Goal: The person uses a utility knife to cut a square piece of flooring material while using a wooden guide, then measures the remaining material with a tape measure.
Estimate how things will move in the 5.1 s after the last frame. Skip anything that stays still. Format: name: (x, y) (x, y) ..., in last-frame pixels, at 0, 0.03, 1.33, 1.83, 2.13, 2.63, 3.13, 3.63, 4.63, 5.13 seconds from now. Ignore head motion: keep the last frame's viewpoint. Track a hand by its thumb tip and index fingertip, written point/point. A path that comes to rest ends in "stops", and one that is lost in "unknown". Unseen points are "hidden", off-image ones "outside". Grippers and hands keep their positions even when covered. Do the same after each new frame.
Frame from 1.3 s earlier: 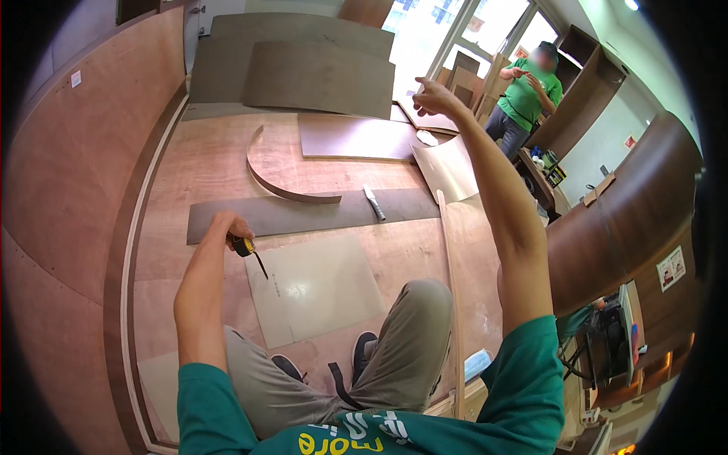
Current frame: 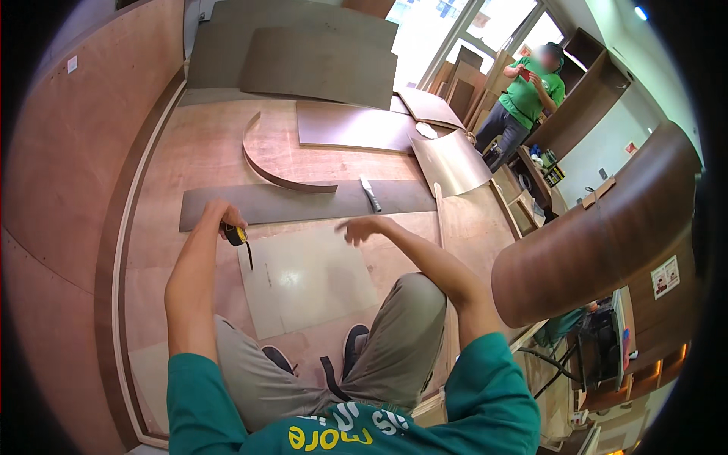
right hand: (349, 229)/(340, 229) (349, 239)/(339, 239) (344, 245)/(331, 241) (346, 244)/(332, 241) stops

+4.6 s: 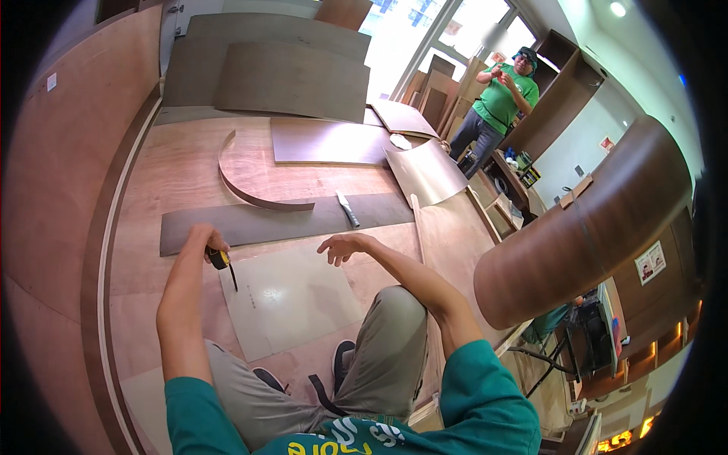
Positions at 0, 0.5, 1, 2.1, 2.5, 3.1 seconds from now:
yellow and black tape measure: (218, 258) (218, 258) (218, 259) (206, 262) (222, 244) (139, 417)
left hand: (228, 251)/(219, 258) (228, 250)/(216, 256) (228, 251)/(217, 257) (212, 253)/(206, 260) (227, 230)/(221, 235) (129, 411)/(135, 405)
right hand: (333, 255)/(319, 252) (333, 255)/(321, 252) (329, 232)/(320, 227) (381, 197)/(382, 190) (339, 222)/(333, 210) (529, 192)/(525, 191)

